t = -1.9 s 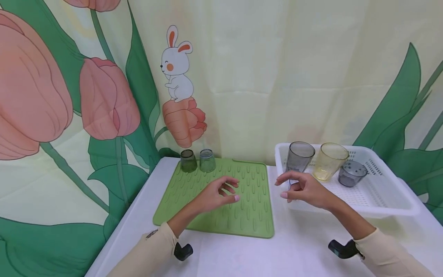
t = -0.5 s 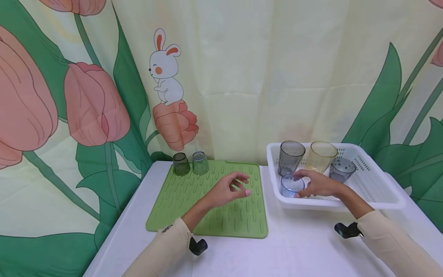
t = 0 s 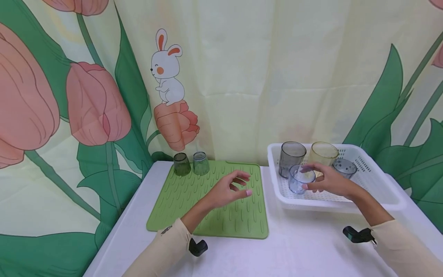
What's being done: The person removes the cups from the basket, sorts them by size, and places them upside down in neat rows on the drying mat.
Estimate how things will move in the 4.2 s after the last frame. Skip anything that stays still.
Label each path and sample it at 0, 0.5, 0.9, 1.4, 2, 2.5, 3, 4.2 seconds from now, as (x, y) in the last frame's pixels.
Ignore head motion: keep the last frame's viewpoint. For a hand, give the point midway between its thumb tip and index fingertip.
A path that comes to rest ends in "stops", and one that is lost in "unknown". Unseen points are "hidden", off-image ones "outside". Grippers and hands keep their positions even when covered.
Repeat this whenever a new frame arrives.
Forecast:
small clear blue cup: (300, 179) (293, 180) (274, 191) (265, 197) (264, 202) (262, 198) (261, 195) (264, 198)
left hand: (254, 185) (259, 183) (265, 187) (266, 194) (264, 200) (262, 194) (260, 192) (255, 197)
right hand: (305, 177) (298, 179) (279, 190) (271, 196) (269, 200) (263, 209) (260, 210) (275, 202)

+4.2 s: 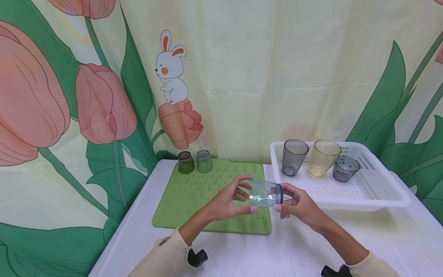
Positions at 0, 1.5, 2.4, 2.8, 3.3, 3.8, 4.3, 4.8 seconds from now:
small clear blue cup: (266, 194) (229, 165) (223, 155) (222, 157) (221, 160) stops
left hand: (257, 193) (197, 213) (173, 214) (173, 216) (174, 217) (174, 217) (175, 216) (187, 208)
right hand: (278, 198) (236, 161) (225, 149) (226, 151) (225, 155) (226, 155) (231, 152) (232, 162)

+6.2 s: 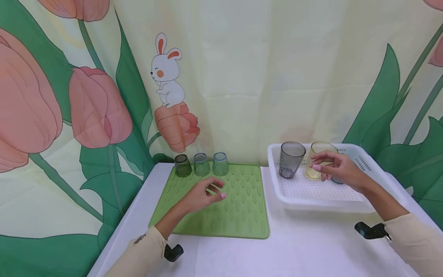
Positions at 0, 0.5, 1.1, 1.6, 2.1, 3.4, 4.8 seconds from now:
short smoky gray cup: (338, 178) (338, 178) (338, 178) (341, 173) (340, 176) (324, 176) (274, 202)
left hand: (228, 192) (231, 193) (231, 195) (233, 195) (240, 195) (265, 183) (274, 202)
right hand: (317, 164) (348, 155) (350, 160) (348, 167) (347, 174) (329, 176) (279, 203)

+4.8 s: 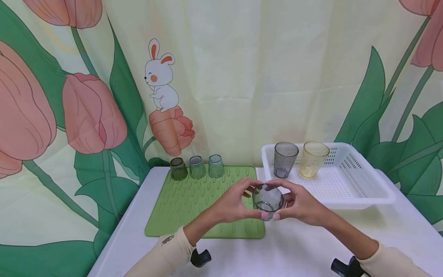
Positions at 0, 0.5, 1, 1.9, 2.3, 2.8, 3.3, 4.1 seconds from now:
short smoky gray cup: (267, 200) (264, 197) (261, 198) (259, 200) (259, 200) (256, 198) (248, 192) (237, 174)
left hand: (268, 201) (264, 195) (261, 195) (253, 197) (251, 199) (247, 198) (234, 197) (192, 217)
right hand: (273, 201) (267, 206) (259, 209) (265, 206) (265, 205) (262, 201) (256, 193) (242, 171)

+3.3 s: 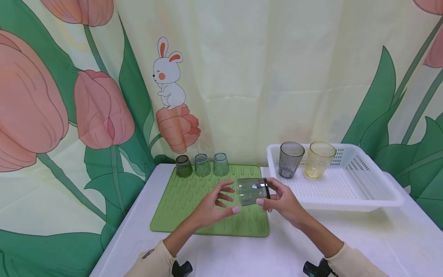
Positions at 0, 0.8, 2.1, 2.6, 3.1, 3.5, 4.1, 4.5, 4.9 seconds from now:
short smoky gray cup: (253, 191) (242, 173) (241, 163) stops
left hand: (239, 195) (197, 214) (175, 217) (175, 218) (175, 218) (175, 218) (175, 218) (178, 216) (186, 211)
right hand: (260, 192) (247, 169) (243, 158) (247, 158) (246, 159) (245, 160) (244, 158) (244, 157) (243, 165)

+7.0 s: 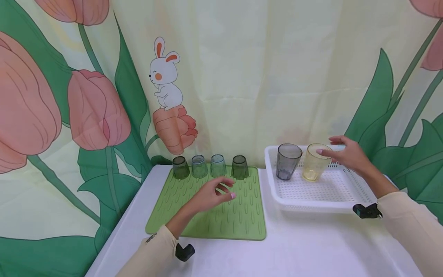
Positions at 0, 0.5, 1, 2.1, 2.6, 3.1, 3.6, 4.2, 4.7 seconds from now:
tall clear yellow cup: (316, 162) (316, 162) (315, 163) (316, 172) (304, 184) (285, 198) (276, 206) (269, 199) (269, 197)
left hand: (238, 190) (245, 187) (248, 187) (265, 180) (272, 181) (279, 189) (277, 199) (270, 188) (271, 186)
right hand: (328, 146) (325, 152) (325, 156) (324, 162) (312, 177) (292, 194) (283, 201) (273, 210) (261, 226)

